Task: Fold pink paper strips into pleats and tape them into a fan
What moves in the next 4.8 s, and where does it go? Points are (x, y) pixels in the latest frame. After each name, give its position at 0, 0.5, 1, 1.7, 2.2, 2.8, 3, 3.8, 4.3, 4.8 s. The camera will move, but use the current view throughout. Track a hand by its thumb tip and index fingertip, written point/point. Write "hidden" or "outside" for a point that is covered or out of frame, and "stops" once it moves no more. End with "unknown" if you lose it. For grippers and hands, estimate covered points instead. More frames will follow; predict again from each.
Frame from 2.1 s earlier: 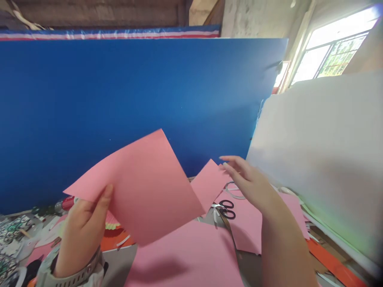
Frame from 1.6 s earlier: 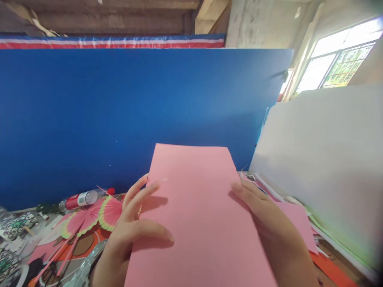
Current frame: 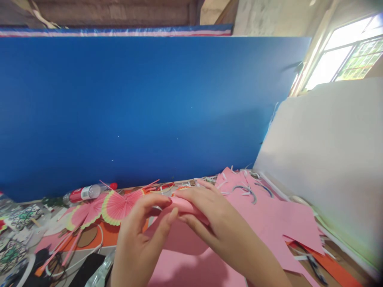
pink paper sheet: (183, 229) (184, 242) (191, 252) (188, 251) (188, 250) (188, 248) (189, 248) (191, 246) (191, 243) (189, 240)
left hand: (170, 210)/(166, 199) (170, 208)/(174, 209) (184, 216)/(188, 220) (180, 212)/(182, 219) (181, 210)/(185, 213) (182, 209)/(182, 220) (182, 210)/(183, 219) (179, 208)/(181, 218) (173, 206)/(176, 210) (165, 202)/(166, 209)
right hand: (182, 214)/(171, 203) (183, 211)/(180, 216) (191, 202)/(186, 208) (191, 196)/(188, 204) (190, 197)/(187, 202) (191, 196)/(188, 203) (189, 198)/(186, 204) (191, 196)/(188, 207) (191, 197)/(189, 208) (194, 195)/(197, 211)

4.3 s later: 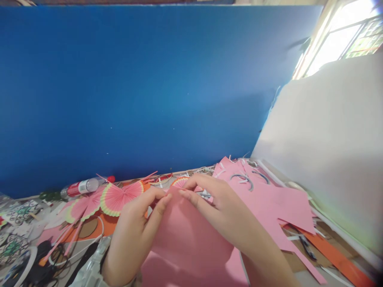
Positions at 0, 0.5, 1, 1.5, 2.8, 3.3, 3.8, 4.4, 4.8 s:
pink paper sheet: (187, 234) (184, 231) (183, 228) (176, 221) (165, 217) (173, 214) (175, 221) (183, 230) (177, 223)
left hand: (168, 197)/(171, 201) (159, 194)/(161, 201) (155, 190)/(156, 200) (142, 186)/(141, 196) unknown
right hand: (187, 187)/(184, 199) (189, 186)/(193, 202) (190, 186)/(209, 204) (196, 186)/(211, 201) (204, 187)/(209, 200) (209, 179)/(202, 190) (205, 184)/(199, 163) (191, 195)/(202, 213) (189, 193)/(194, 208)

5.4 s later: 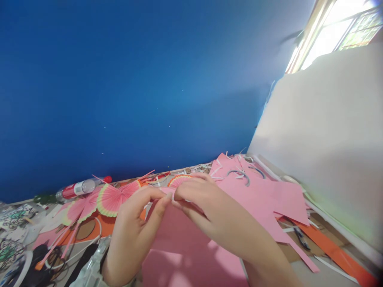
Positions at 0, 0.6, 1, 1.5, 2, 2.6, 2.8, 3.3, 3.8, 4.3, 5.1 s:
pink paper sheet: (177, 226) (169, 222) (163, 228) (162, 233) (177, 208) (177, 222) (178, 220) (177, 221) (185, 225) (195, 208) (210, 199)
left hand: (166, 197)/(170, 202) (150, 199)/(155, 205) (121, 185)/(122, 188) (119, 181)/(118, 184) (132, 184)/(131, 179) (166, 200)/(178, 195) (166, 201)/(176, 198) (165, 200)/(174, 188) (170, 203)/(177, 201) (166, 202)/(173, 201) (141, 186)/(147, 180)
right hand: (178, 199)/(187, 214) (184, 204)/(190, 216) (190, 185)/(201, 202) (200, 181)/(211, 200) (212, 171)/(209, 182) (185, 192)/(178, 200) (188, 188)/(180, 192) (188, 190)/(180, 197) (194, 184)/(188, 193) (220, 172)/(211, 176) (238, 157)/(235, 162)

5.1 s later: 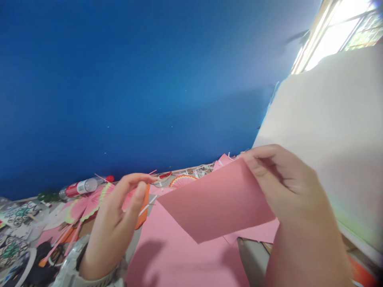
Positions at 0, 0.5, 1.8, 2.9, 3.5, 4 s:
pink paper sheet: (215, 199) (186, 210) (198, 225) (194, 211) (210, 199) (198, 193)
left hand: (146, 185)/(152, 179) (170, 197)/(179, 187) (167, 203)/(174, 196) (167, 205)/(176, 194) (158, 196)/(159, 192) (164, 199)/(170, 192)
right hand: (245, 158)/(241, 163) (198, 184)/(182, 188) (216, 173)/(207, 179) (208, 178)/(199, 183) (246, 163)/(241, 165) (246, 155)/(244, 162)

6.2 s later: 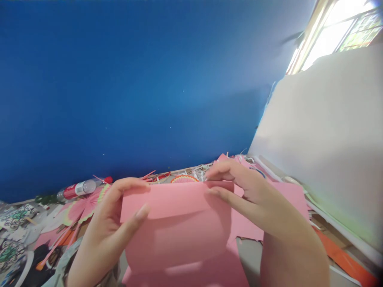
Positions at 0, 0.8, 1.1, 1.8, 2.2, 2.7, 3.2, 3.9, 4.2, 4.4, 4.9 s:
pink paper sheet: (178, 223) (171, 225) (158, 213) (182, 213) (188, 218) (190, 218) (179, 223) (164, 225) (166, 225) (167, 225) (166, 217)
left hand: (149, 199)/(146, 189) (150, 191)/(152, 192) (127, 183)/(128, 188) (170, 199)/(178, 191) (162, 200)/(170, 195) (129, 184)/(134, 180) (163, 201)/(171, 204) (129, 206)/(135, 204) unknown
right hand: (212, 187)/(207, 181) (191, 195)/(198, 206) (206, 182)/(219, 196) (195, 193)/(185, 201) (194, 195)/(184, 204) (207, 195)/(204, 208) (189, 204)/(187, 213) (214, 191)/(216, 202) (223, 178)/(217, 183) (204, 185)/(194, 175) (198, 193)/(189, 199)

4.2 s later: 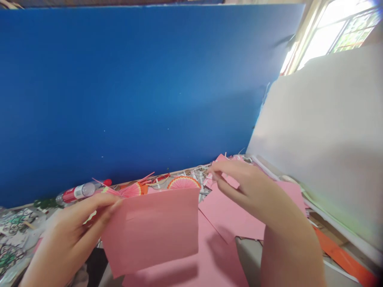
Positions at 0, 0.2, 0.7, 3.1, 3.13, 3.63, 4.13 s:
pink paper sheet: (162, 225) (163, 225) (162, 218) (175, 203) (174, 207) (175, 198) (178, 201)
right hand: (218, 178)/(212, 183) (199, 185)/(190, 176) (194, 193)/(184, 200) (211, 179)/(202, 166) (209, 182)/(202, 165) (207, 180)/(201, 173) (213, 174)/(209, 178)

